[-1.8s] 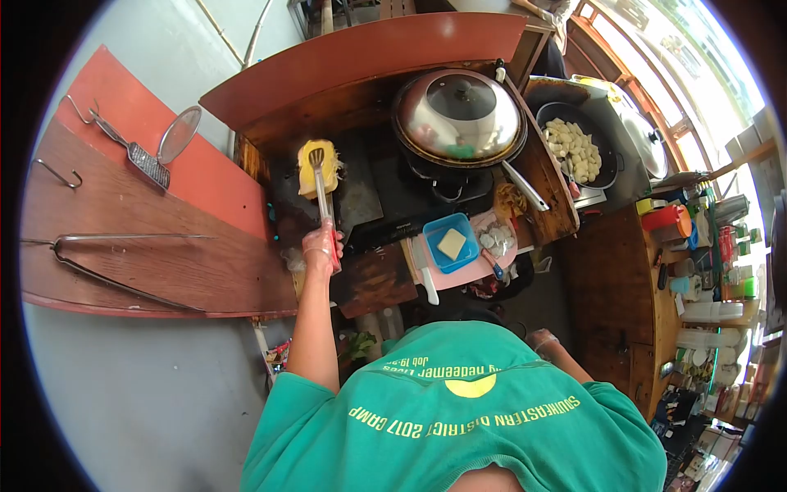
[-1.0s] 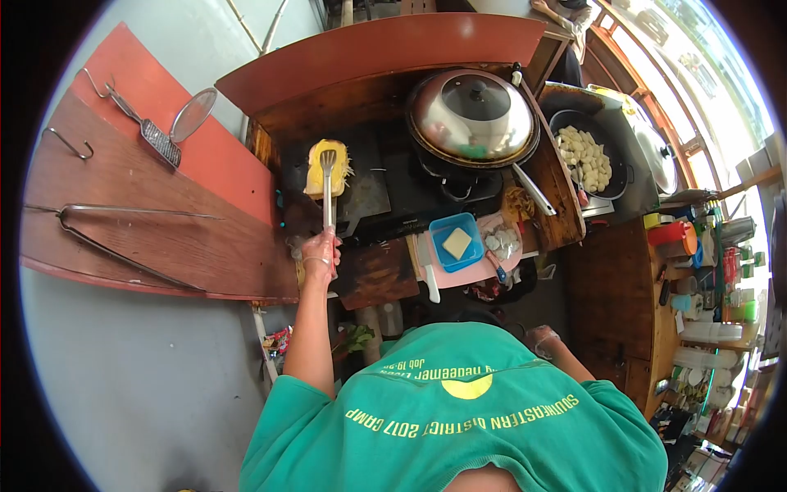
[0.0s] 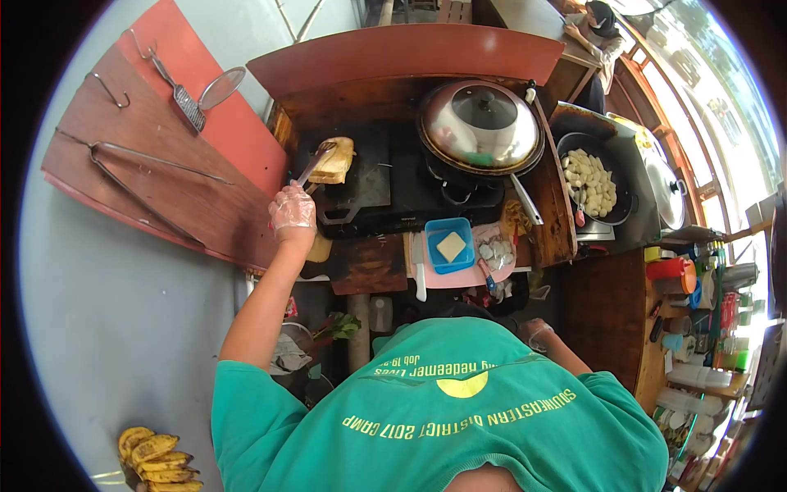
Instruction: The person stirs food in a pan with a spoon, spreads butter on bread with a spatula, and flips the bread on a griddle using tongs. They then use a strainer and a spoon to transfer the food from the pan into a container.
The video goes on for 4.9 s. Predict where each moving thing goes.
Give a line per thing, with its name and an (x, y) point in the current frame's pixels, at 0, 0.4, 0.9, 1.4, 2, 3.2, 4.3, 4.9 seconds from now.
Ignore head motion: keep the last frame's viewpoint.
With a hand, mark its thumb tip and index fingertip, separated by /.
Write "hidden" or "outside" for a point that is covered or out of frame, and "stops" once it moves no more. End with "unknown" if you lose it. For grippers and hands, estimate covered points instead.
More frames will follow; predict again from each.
red-handled metal tongs: (306, 176) (303, 190) (295, 239) (298, 242) (299, 212) (226, 89) (183, 149) (183, 149)
left hand: (298, 199)/(290, 180) (294, 213)/(285, 198) (274, 269)/(268, 256) (272, 272)/(268, 260) (272, 228)/(270, 222) (154, 75)/(159, 62) (507, 244)/(498, 239) (520, 219)/(515, 219)
right hand: (527, 334)/(526, 332) (526, 323)/(526, 322) (503, 297)/(501, 297) (521, 329)/(520, 327) (513, 346)/(513, 346) (515, 329)/(517, 328) (562, 359)/(558, 357) (580, 384)/(578, 383)

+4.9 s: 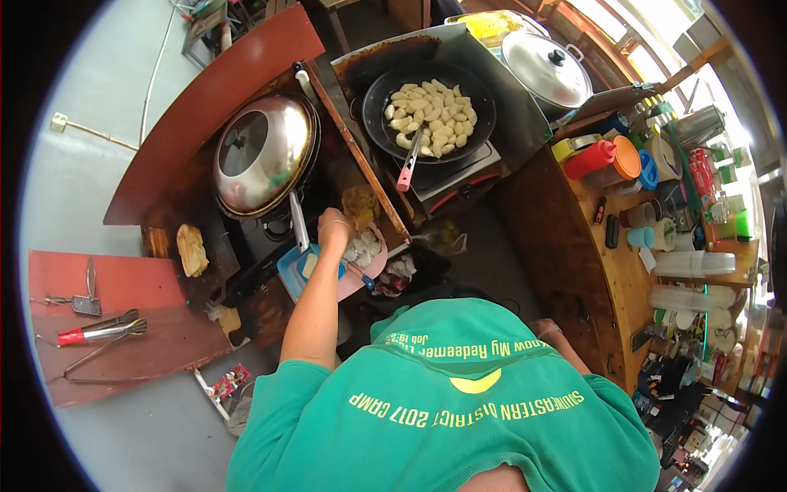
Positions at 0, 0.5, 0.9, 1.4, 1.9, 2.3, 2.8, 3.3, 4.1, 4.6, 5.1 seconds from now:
small red spatula: hidden hidden hidden (349, 226) (219, 314) (173, 280) (183, 277) (168, 260) (173, 256) (186, 287) (189, 289)
left hand: (345, 217)/(343, 217) (352, 217)/(352, 216) (351, 220)/(351, 221) (346, 228)/(349, 234) (227, 336)/(231, 325) (172, 292)/(173, 288) (183, 290)/(182, 284) (173, 276)/(173, 270) (173, 266)/(172, 260) (188, 300)/(185, 295) (192, 304)/(190, 300)
right hand: (535, 331)/(534, 330) (533, 303)/(530, 302) (534, 316)/(534, 315) (500, 319)/(498, 317) (454, 329)/(452, 327) (450, 326)/(449, 324) (439, 352)/(444, 349) (429, 343)/(431, 341) (423, 350)/(428, 344) (422, 346)/(429, 342) (423, 333)/(426, 327)

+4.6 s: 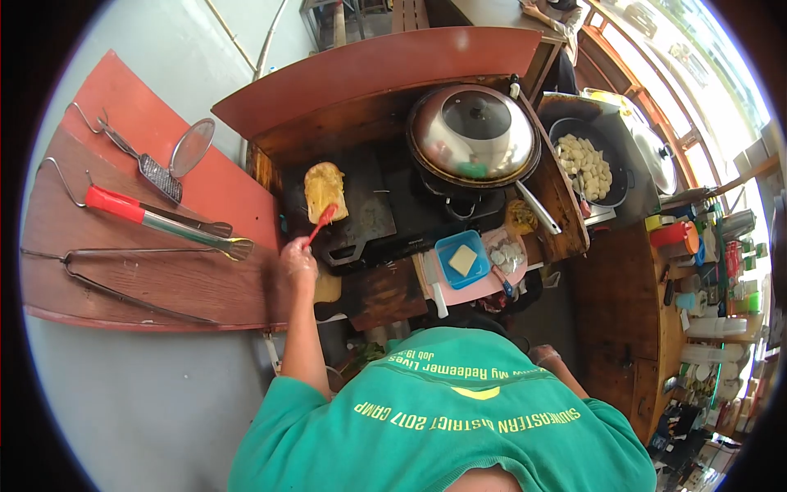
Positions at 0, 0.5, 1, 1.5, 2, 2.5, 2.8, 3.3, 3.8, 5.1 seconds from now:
small red spatula: (318, 228) (315, 232) (308, 215) (328, 220) (322, 227) (310, 189) (313, 190) (358, 217) (539, 236) hidden
left hand: (307, 245)/(307, 237) (306, 252)/(306, 246) (307, 237)/(304, 230) (321, 244)/(320, 237) (314, 249)/(314, 243) (310, 208)/(307, 202) (314, 204)/(312, 201) (357, 240)/(352, 235) (532, 254)/(532, 248) (523, 221)/(524, 224)
right hand: (531, 357)/(533, 355) (533, 345)/(534, 342) (542, 363)/(540, 362) (536, 357)/(535, 356) (534, 360)/(534, 358) (538, 353)/(538, 352) (545, 359)/(543, 356) (567, 337)/(566, 336) (595, 341)/(595, 340) (606, 351)/(605, 350)

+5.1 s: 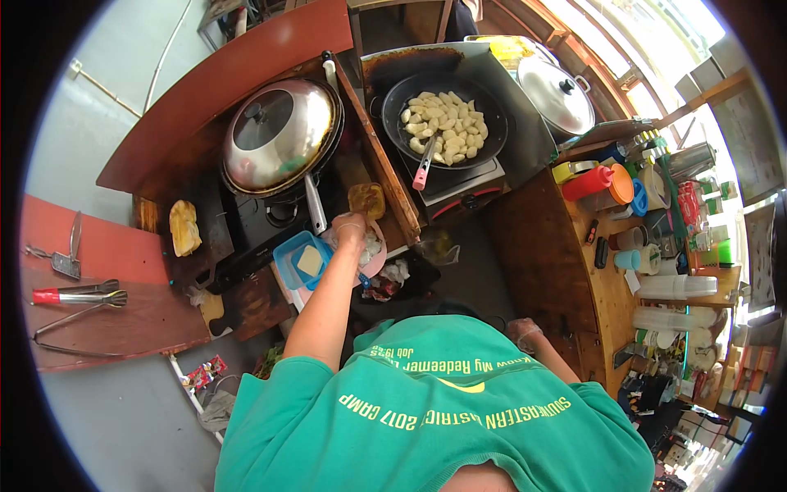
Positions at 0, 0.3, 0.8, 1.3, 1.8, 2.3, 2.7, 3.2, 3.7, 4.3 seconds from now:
small red spatula: hidden hidden (365, 213) (366, 217) (362, 216) (360, 220) (294, 284) (187, 304) (177, 267) (175, 278)
left hand: (359, 208)/(363, 211) (363, 211)/(366, 211) (355, 212)/(353, 210) (352, 214)/(355, 210) (350, 220)/(351, 216) (347, 230)/(345, 224) (289, 303)/(288, 296) (199, 325)/(197, 317) (176, 285)/(175, 275) (182, 298)/(178, 291)
right hand: (515, 334)/(515, 333) (513, 339)/(512, 338) (522, 335)/(520, 334) (517, 324)/(516, 324) (519, 331)/(514, 330) (522, 330)/(518, 327) (506, 309)/(504, 310) (466, 204)/(473, 201) (466, 204)/(474, 199) (466, 218)/(473, 208)

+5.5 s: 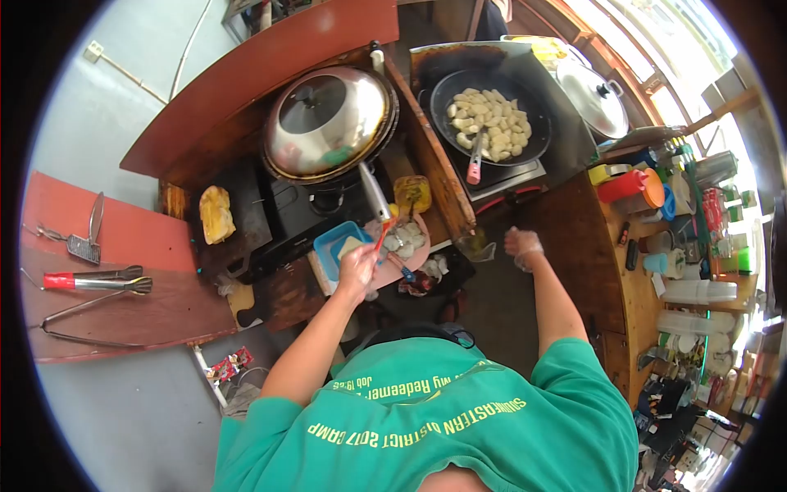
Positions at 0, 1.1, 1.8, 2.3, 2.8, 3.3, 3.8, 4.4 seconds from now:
small red spatula: (385, 232) hidden (484, 226) stops
pink-handled metal spoon: (477, 154) (486, 130) (514, 122) (514, 124) (488, 125) (471, 118) (472, 115) (461, 120)
left hand: (376, 250)/(376, 243) (493, 128)/(485, 129) (511, 140)/(509, 133) (517, 137)/(514, 131) (483, 144)/(482, 132) (468, 136)/(464, 128) (472, 136)/(467, 115) (460, 128)/(459, 101)
right hand: (511, 225)/(507, 234) (537, 353)/(533, 353) (539, 346)/(537, 347) (546, 351)/(544, 355) (548, 348)/(546, 348) (543, 335)/(540, 333) (541, 339)/(539, 342) (546, 341)/(545, 343)

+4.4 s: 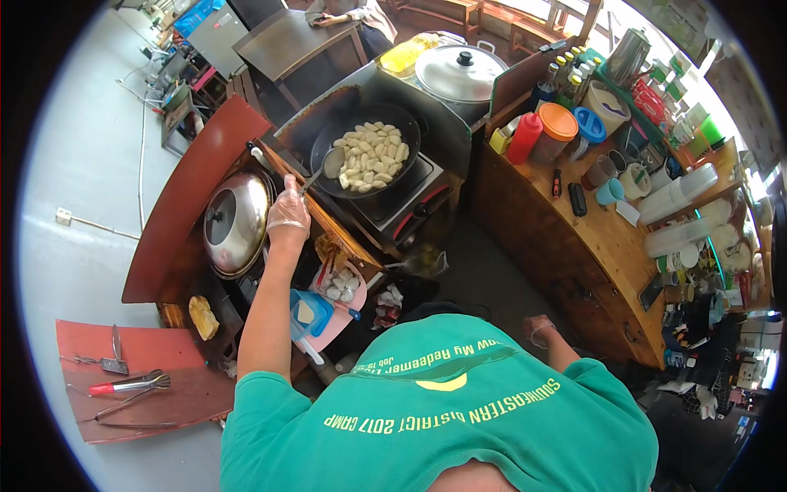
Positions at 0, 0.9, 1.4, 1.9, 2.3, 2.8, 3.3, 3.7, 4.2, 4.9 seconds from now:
pink-handled metal spoon: (314, 180) (318, 186) (332, 188) (325, 181) (323, 179) (314, 185) (308, 167) (314, 146) (326, 136) (337, 154)
left hand: (297, 195)/(287, 175) (302, 204)/(292, 183) (307, 207)/(299, 183) (309, 201)/(301, 177) (308, 202)/(302, 177) (297, 200)/(288, 183) (297, 182)/(292, 177) (302, 167)/(298, 164) (312, 156)/(309, 151) (322, 170)/(316, 170)
right hand: (527, 323)/(527, 325) (527, 322)/(528, 325) (532, 323)/(529, 324) (533, 325)/(531, 326) (534, 328)/(532, 330) (529, 323)/(529, 328) (533, 323)/(534, 326) (536, 338)/(536, 335) (536, 336)/(536, 338) (537, 330)/(534, 331)

